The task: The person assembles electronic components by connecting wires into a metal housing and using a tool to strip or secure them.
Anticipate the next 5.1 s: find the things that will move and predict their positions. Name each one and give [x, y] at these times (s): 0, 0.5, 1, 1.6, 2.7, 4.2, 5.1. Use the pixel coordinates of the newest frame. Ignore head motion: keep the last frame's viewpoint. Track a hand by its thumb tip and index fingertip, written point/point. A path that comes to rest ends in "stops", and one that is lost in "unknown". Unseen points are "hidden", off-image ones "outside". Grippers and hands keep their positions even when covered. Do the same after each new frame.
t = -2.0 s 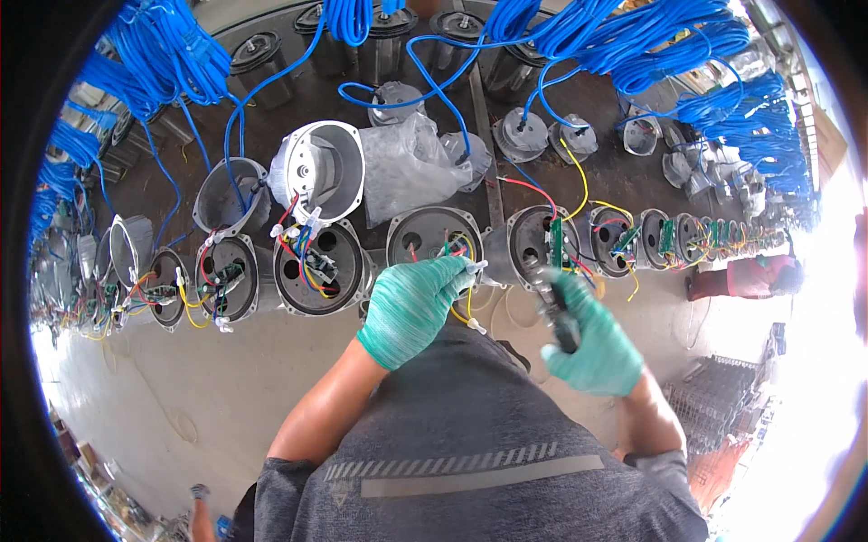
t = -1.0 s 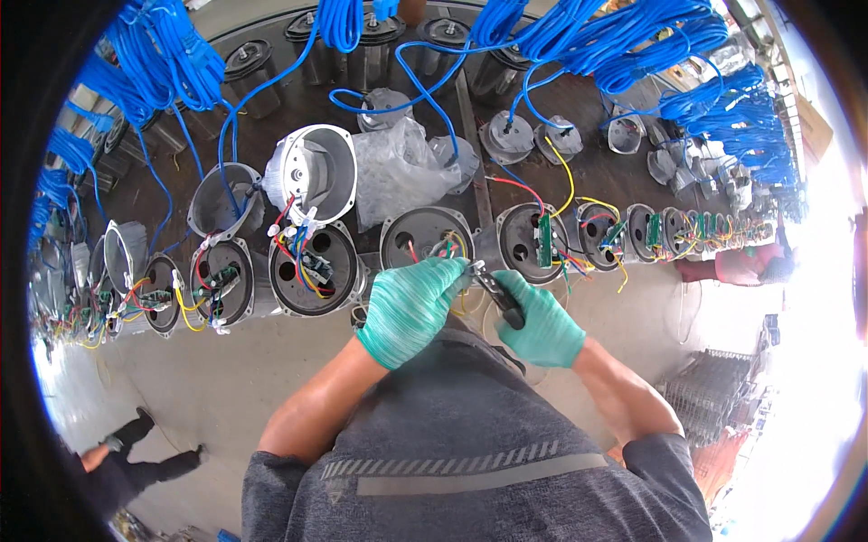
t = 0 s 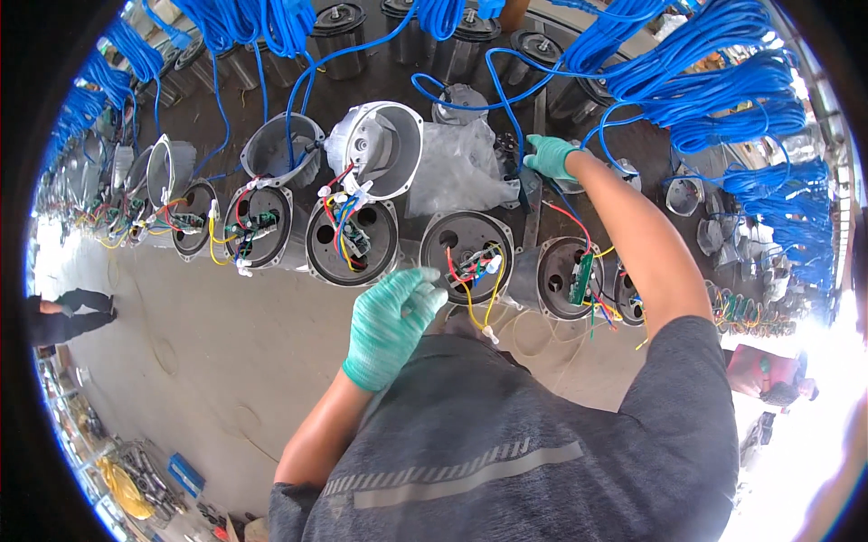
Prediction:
red wire pair: [452, 264] [451, 261] [451, 253] [446, 258] [488, 258] [528, 244] [516, 256]
left hand: [436, 296]/[433, 280] [448, 270]/[448, 264] [447, 263]/[447, 256] [421, 271]/[430, 267] [471, 266]/[455, 256] [511, 240]/[540, 229] [505, 272]/[511, 252]
right hand: [524, 158]/[529, 138] [497, 282]/[487, 239] [516, 293]/[500, 258] [482, 291]/[495, 264] [519, 285]/[511, 276] [532, 270]/[537, 257] [525, 269]/[527, 260]

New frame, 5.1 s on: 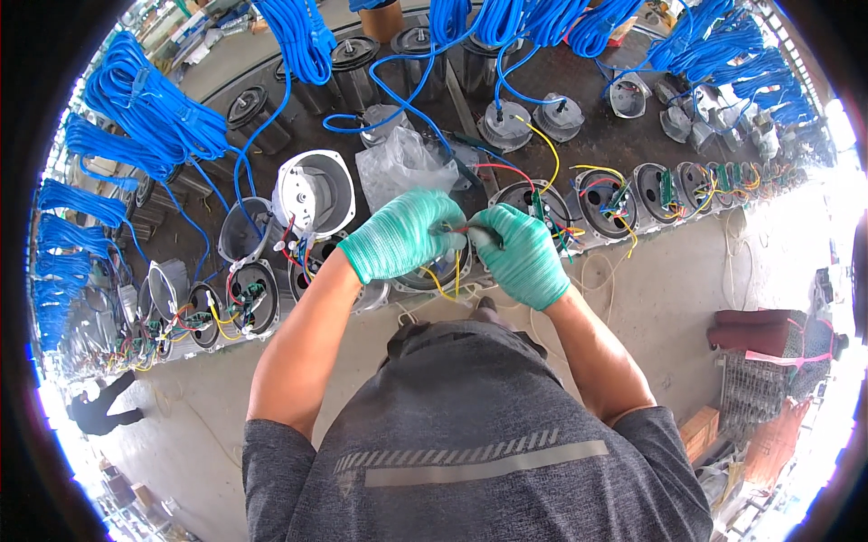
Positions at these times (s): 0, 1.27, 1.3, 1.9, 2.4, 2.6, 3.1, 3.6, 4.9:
left hand: [460, 244]/[458, 225] [447, 248]/[455, 230] [447, 249]/[454, 231] [451, 251]/[458, 234] [457, 249]/[458, 236] [458, 254]/[459, 243] [466, 252]/[462, 243] [466, 258]/[464, 249] [450, 234]/[449, 226]
right hand: [475, 234]/[474, 224] [485, 241]/[476, 231] [488, 242]/[478, 220] [484, 235]/[481, 226] [481, 237]/[474, 230] [450, 167]/[439, 162] [419, 169]/[421, 166] [416, 173]/[413, 173] [482, 195]/[475, 188]

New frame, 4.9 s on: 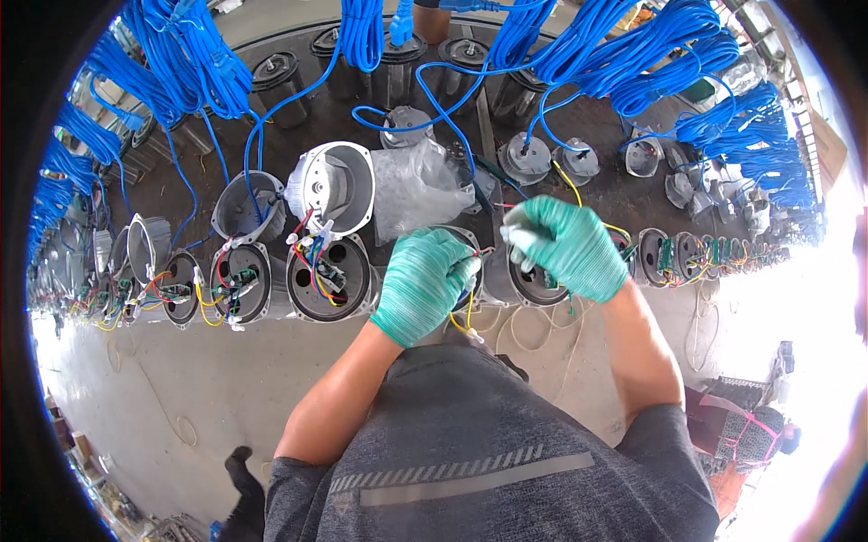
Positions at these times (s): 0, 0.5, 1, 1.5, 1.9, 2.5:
black-handled crimping pliers: [486, 178] [486, 178] [486, 178] [493, 129] [543, 329] [501, 302]
red wire pair: [483, 252] [478, 256] [475, 266] [474, 267] [478, 267] [480, 271]
white crimp cap: [507, 230] [485, 259] [484, 263] [484, 263] [489, 266] [492, 271]
left hand: [468, 264]/[469, 255] [474, 271]/[471, 260] [477, 273]/[471, 263] [473, 273]/[469, 263] [472, 274]/[474, 266] [465, 283]/[474, 266]
right hand: [513, 235]/[506, 225] [485, 268]/[489, 255] [493, 196]/[495, 153] [510, 155]/[511, 119] [528, 363]/[530, 297] [495, 337]/[503, 296]

